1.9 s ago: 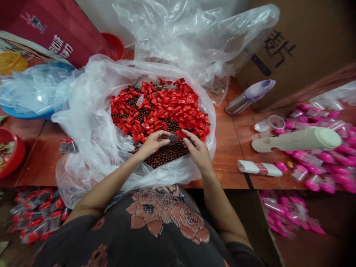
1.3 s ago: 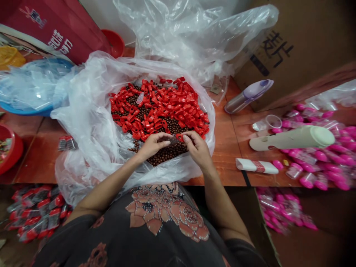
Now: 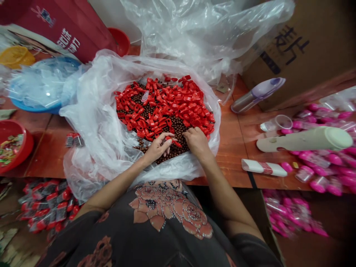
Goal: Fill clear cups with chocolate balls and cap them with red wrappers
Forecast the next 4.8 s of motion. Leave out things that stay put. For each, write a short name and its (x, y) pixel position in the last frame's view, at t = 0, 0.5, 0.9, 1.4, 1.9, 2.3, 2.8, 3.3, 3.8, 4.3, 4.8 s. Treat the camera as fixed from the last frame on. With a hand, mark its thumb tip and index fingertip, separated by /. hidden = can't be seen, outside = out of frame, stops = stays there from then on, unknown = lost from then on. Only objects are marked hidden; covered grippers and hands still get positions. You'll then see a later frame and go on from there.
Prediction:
left hand: (173, 140)/(174, 136) (173, 144)/(171, 128) (173, 141)/(174, 129) (168, 135)/(173, 128) (166, 132)/(171, 131) (169, 131)/(173, 131) (168, 130)/(174, 126) (168, 132)/(173, 126) (168, 132)/(173, 125) (165, 131)/(171, 125) (164, 131)/(170, 130)
right hand: (186, 134)/(183, 135) (179, 135)/(176, 133) (171, 151)/(169, 135) (180, 140)/(180, 128) (176, 146)/(169, 139) (172, 147)/(168, 135) (172, 143)/(169, 135) (173, 145)/(168, 140) (173, 144)/(168, 140) (170, 143)/(174, 131) (161, 152)/(166, 136)

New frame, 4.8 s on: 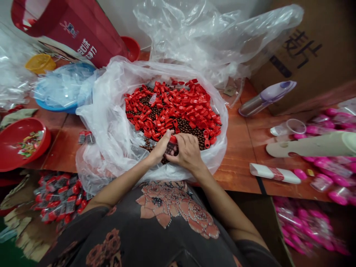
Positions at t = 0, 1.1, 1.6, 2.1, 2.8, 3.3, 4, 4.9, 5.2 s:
small clear plastic cup: (172, 148) hidden (71, 147) stops
red plastic cap: (174, 139) hidden (74, 142) stops
small clear plastic cup: (152, 99) (152, 99) (152, 97) (153, 93) (172, 135) (167, 138) (183, 130) (182, 137) (180, 141)
small clear plastic cup: hidden hidden hidden hidden (180, 136) (174, 104) stops
red plastic cap: hidden hidden hidden hidden hidden hidden (210, 136) (196, 136) (197, 138)
left hand: (171, 131)/(177, 131) (89, 114)/(104, 113) (154, 101)/(154, 97) (154, 96)/(155, 94) (176, 135)/(176, 131) (165, 138)/(164, 131) (186, 132)/(187, 129) (182, 138)/(184, 133) (180, 144)/(182, 138)
right hand: (167, 152)/(172, 136) (180, 138)/(177, 139) (175, 136)/(174, 134) (188, 131)/(191, 123) (181, 135)/(181, 137) (187, 115)/(193, 105) (208, 139)/(208, 134) (201, 136)/(200, 134) (201, 135)/(197, 132)

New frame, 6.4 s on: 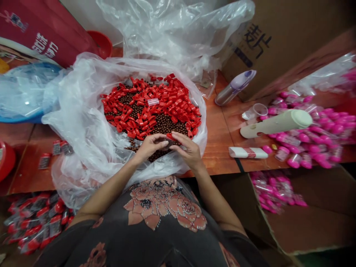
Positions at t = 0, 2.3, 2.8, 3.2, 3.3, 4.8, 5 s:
small clear plastic cup: (165, 144) (172, 154) (161, 151) (159, 150) (158, 150) hidden hidden
red plastic cap: (171, 137) (176, 145) (163, 142) (159, 140) (158, 140) hidden hidden
left hand: (170, 143)/(172, 138) (175, 141)/(179, 139) (160, 137)/(166, 133) (156, 134)/(164, 133) (157, 134)/(164, 133) (82, 104)/(86, 100) (117, 104)/(123, 101)
right hand: (173, 146)/(173, 134) (164, 161)/(177, 137) (153, 158)/(159, 138) (152, 154)/(157, 140) (152, 154)/(157, 141) (153, 137)/(146, 132) (154, 133)/(149, 131)

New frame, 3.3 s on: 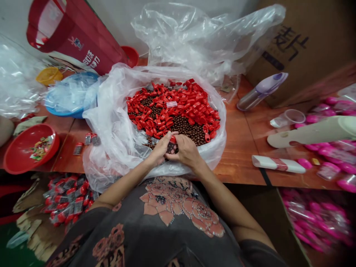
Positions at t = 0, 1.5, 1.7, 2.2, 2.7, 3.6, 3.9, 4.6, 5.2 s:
small clear plastic cup: (171, 105) (171, 105) (171, 105) (173, 104) (174, 125) (186, 126) (187, 126) (181, 133) (195, 129)
red plastic cap: hidden hidden hidden (179, 124) (199, 128) (191, 141) (193, 139) (199, 137) (213, 134)
left hand: (172, 132)/(179, 133) (112, 103)/(115, 100) (138, 104)/(144, 103) (173, 107)/(177, 103) (174, 125)/(175, 119) (188, 127)/(188, 126) (193, 128)/(192, 127) (180, 135)/(183, 134) (195, 131)/(195, 128)
right hand: (166, 151)/(172, 140) (168, 137)/(162, 132) (169, 133)/(164, 131) (184, 130)/(182, 125) (197, 129)/(201, 125) (192, 143)/(190, 139) (196, 141)/(193, 134) (203, 140)/(201, 132) (213, 137)/(215, 129)

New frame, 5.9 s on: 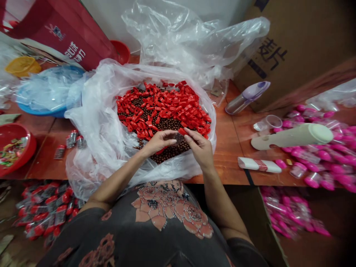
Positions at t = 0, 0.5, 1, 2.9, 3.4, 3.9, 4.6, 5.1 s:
small clear plastic cup: (177, 138) (178, 143) (168, 150) hidden hidden hidden hidden hidden
red plastic cap: (182, 132) (180, 135) (170, 142) hidden hidden hidden hidden hidden
red plastic cap: hidden hidden hidden hidden hidden (170, 137) (186, 138) (192, 141)
left hand: (177, 142)/(179, 134) (176, 138)/(178, 137) (169, 136)/(175, 132) (114, 98)/(118, 94) unknown
right hand: (186, 136)/(183, 128) (171, 150)/(176, 131) (177, 141)/(179, 131) (163, 148)/(158, 144) (164, 148)/(159, 144) (174, 139)/(171, 135) (193, 141)/(191, 137) (195, 142)/(194, 137)

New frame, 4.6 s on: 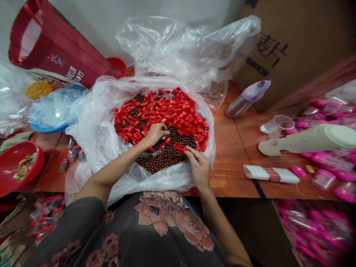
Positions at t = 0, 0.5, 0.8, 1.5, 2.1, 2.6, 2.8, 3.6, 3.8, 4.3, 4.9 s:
small clear plastic cup: (166, 134) (171, 132) (168, 136) (162, 145) (159, 152) (156, 157) (155, 157) (158, 159) (157, 164) (156, 163) (136, 158)
red plastic cap: (180, 148) (186, 150) (183, 149) (179, 143) (165, 147) (161, 150) (159, 148) (160, 151) (158, 155) (156, 154) (135, 150)
left hand: (169, 133)/(168, 132) (176, 135)/(175, 131) (168, 141)/(167, 134) (162, 151)/(165, 140) (162, 156)/(165, 148) (159, 154)/(162, 146) (157, 153)/(160, 145) (159, 155)/(158, 142) (153, 147)/(161, 146) (150, 145)/(160, 143) (127, 144)/(138, 141)
right hand: (187, 152)/(186, 146) (189, 152)/(189, 147) (186, 154)/(185, 148) (184, 147)/(183, 139) (168, 152)/(164, 145) (165, 153)/(166, 143) (167, 152)/(166, 148) (156, 166)/(158, 145) (152, 170)/(156, 147) (151, 167)/(154, 152) (149, 172)/(151, 150)

